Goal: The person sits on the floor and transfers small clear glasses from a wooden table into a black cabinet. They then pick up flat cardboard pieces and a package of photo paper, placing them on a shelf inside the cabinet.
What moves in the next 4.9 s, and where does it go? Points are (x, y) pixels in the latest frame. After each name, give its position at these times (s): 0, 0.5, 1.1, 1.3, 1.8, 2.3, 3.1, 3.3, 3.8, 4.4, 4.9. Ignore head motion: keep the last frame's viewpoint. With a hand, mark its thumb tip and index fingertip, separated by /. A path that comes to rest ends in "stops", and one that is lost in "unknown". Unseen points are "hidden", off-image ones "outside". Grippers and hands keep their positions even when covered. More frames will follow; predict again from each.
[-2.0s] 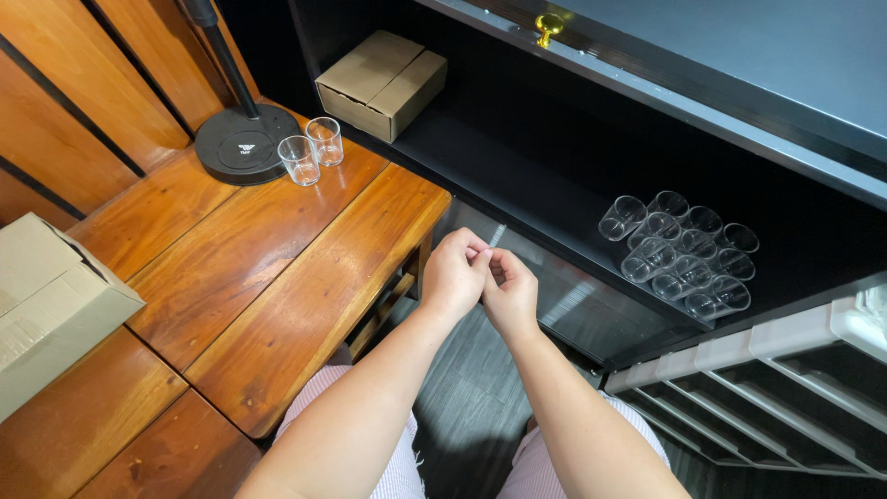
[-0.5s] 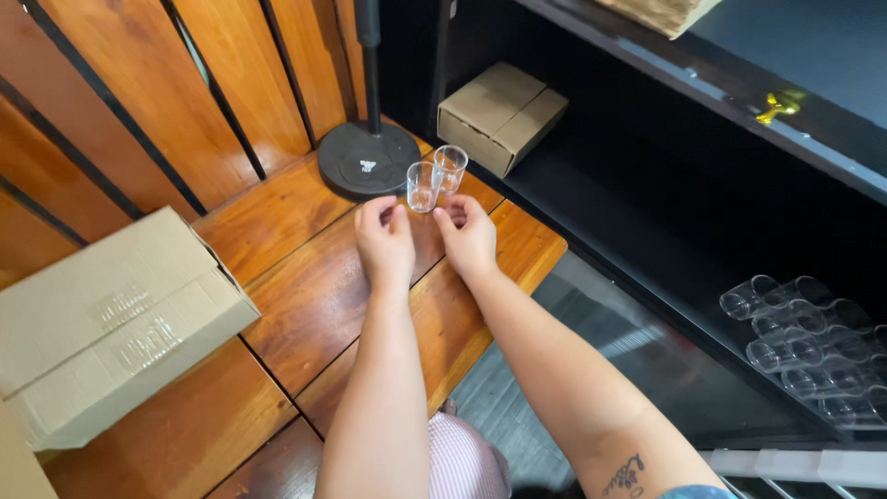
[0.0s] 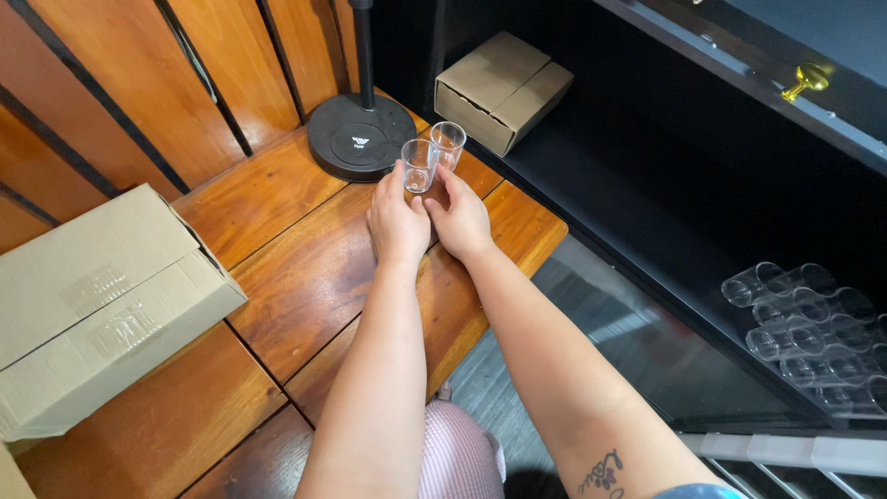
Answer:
small clear shot glass: (419, 166) (422, 180) (529, 214) (625, 258) (778, 321) (757, 331) (777, 327) stops
left hand: (417, 202)/(399, 161) (432, 201)/(407, 177) (531, 239)/(510, 217) (623, 285)/(609, 255) (774, 350)/(763, 316) (766, 355)/(747, 328) (774, 356)/(765, 322) (760, 350)/(753, 326) (750, 343)/(757, 333) (764, 362)/(766, 338) (764, 365)/(766, 339)
right hand: (428, 201)/(438, 162) (421, 204)/(439, 178) (517, 239)/(548, 215) (609, 283)/(647, 263) (748, 339)/(796, 332) (736, 348)/(770, 341) (742, 347)/(781, 345) (742, 347)/(766, 346) (739, 347)/(763, 342) (749, 361)/(792, 376) (766, 374)/(807, 397)

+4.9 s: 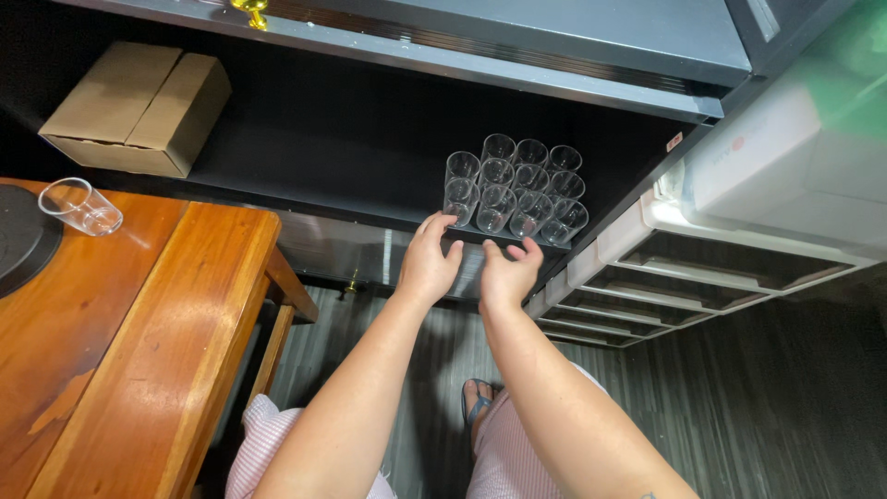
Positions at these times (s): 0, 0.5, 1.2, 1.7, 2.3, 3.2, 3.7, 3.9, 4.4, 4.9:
left hand: (458, 243)/(455, 220) (447, 243)/(445, 230) (376, 294)/(384, 290) (337, 331)/(341, 323) (327, 325)/(346, 317) (345, 305)/(351, 302) (343, 306)/(349, 302) (346, 305)/(347, 299) (346, 311)/(344, 307) (291, 278)/(282, 284)
right hand: (487, 243)/(526, 242) (471, 259)/(482, 247) (388, 287)/(385, 280) (346, 305)/(345, 289) (344, 309)/(339, 299) (353, 297)/(353, 297) (351, 298)/(352, 297) (350, 297)/(351, 298) (346, 299)/(345, 305) (284, 276)/(277, 291)

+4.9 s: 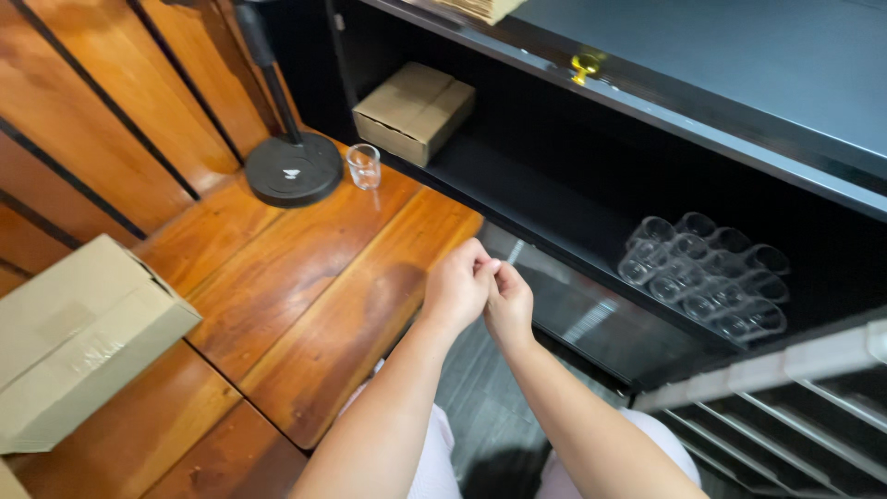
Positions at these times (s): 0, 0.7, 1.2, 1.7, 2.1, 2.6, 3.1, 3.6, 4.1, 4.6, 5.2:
small clear shot glass: (364, 166) (364, 166) (364, 166) (367, 172) (375, 181) (501, 209) (576, 256) (597, 262) (606, 253) (613, 245) (614, 244)
left hand: (497, 265)/(487, 267) (375, 194)/(372, 192) (360, 183)/(346, 173) (380, 190)/(354, 173) (387, 197)/(360, 183) (507, 230)/(484, 201) (583, 281)/(564, 252) (604, 284)/(586, 255) (614, 271)/(594, 245) (613, 265)/(601, 242) (617, 264)/(606, 241)
right hand: (487, 262)/(477, 271) (374, 198)/(371, 206) (373, 189)/(389, 165) (367, 190)/(379, 166) (378, 200)/(389, 178) (495, 232)/(522, 207) (571, 278)/(598, 258) (589, 281)/(615, 264) (595, 285)/(626, 257) (592, 279)/(624, 261) (593, 276)/(622, 261)

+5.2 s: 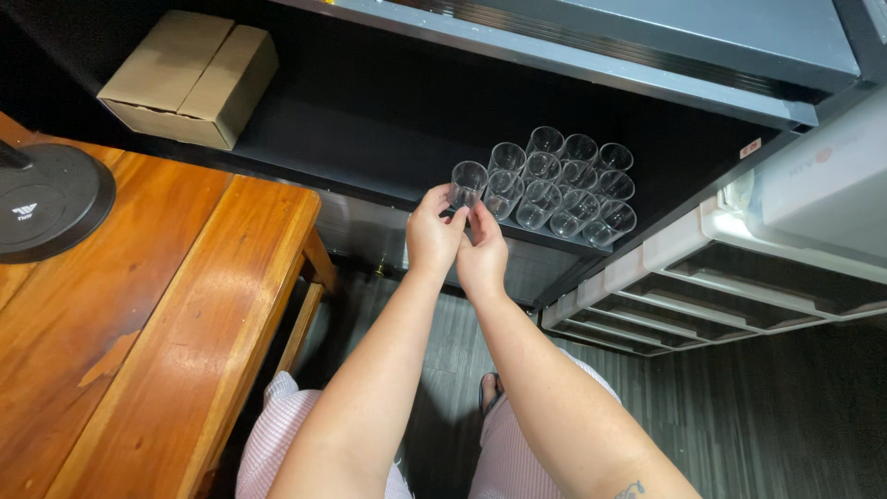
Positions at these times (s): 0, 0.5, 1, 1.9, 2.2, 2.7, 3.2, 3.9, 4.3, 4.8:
left hand: (470, 210)/(453, 187) (446, 206)/(437, 195) (417, 254)/(418, 250) (362, 349)/(367, 351) (357, 360)/(362, 359) (333, 353)/(328, 347) outside outside outside outside
right hand: (454, 226)/(480, 201) (444, 238)/(470, 213) (406, 268)/(423, 228) (367, 344)/(365, 284) (366, 345)/(349, 306) (348, 431)/(311, 377) (310, 389)/(323, 386) outside outside outside

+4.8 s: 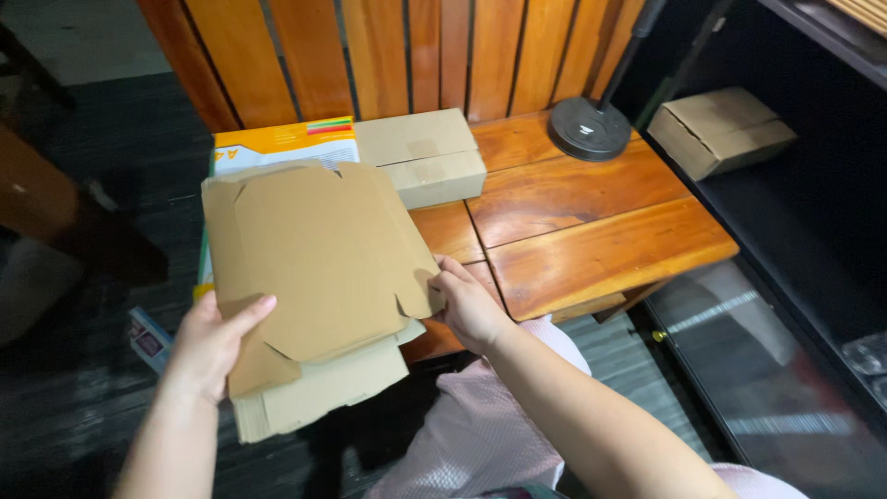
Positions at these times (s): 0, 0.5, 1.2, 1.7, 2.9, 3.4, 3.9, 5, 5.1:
stack of flat cardboard box blanks: (319, 270) (455, 274) (696, 246) (710, 256) (618, 235) (611, 234) stops
left hand: (270, 301)/(264, 285) (436, 304)/(401, 271) (648, 261)/(613, 238) (719, 320)/(668, 249) (556, 224)/(551, 231) (542, 243)/(534, 256) (546, 244)/(538, 255) (260, 225)/(250, 216) (229, 225)/(209, 219)
right hand: (432, 284)/(419, 265) (552, 307)/(563, 277) (744, 314)/(777, 305) (785, 300)/(760, 294) (715, 316)/(729, 298) (721, 313)/(735, 291) (723, 306)/(735, 287) (519, 268)/(520, 266) (471, 279)/(468, 273)

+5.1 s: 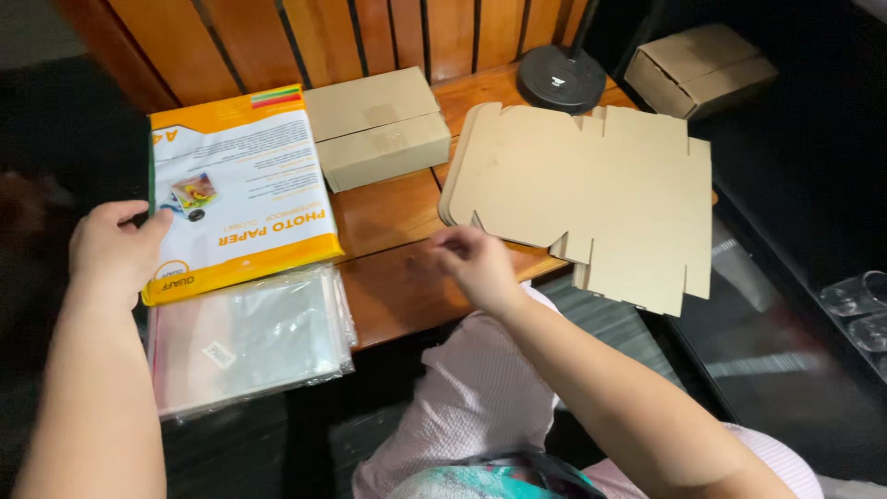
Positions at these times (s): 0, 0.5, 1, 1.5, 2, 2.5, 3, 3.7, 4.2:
orange and white photo paper pack: (240, 191) (237, 193) (236, 193) (244, 194) (303, 221) (521, 210) outside outside outside
left hand: (169, 213)/(147, 208) (164, 224)/(156, 228) (169, 208)/(168, 219) (162, 205)/(169, 206) (244, 199)/(259, 182) (469, 197)/(471, 162) outside outside outside
right hand: (435, 253)/(431, 246) (324, 255)/(330, 237) (311, 231)/(307, 235) (314, 233)/(304, 215) (420, 273)/(404, 245) (683, 313)/(662, 292) outside outside outside

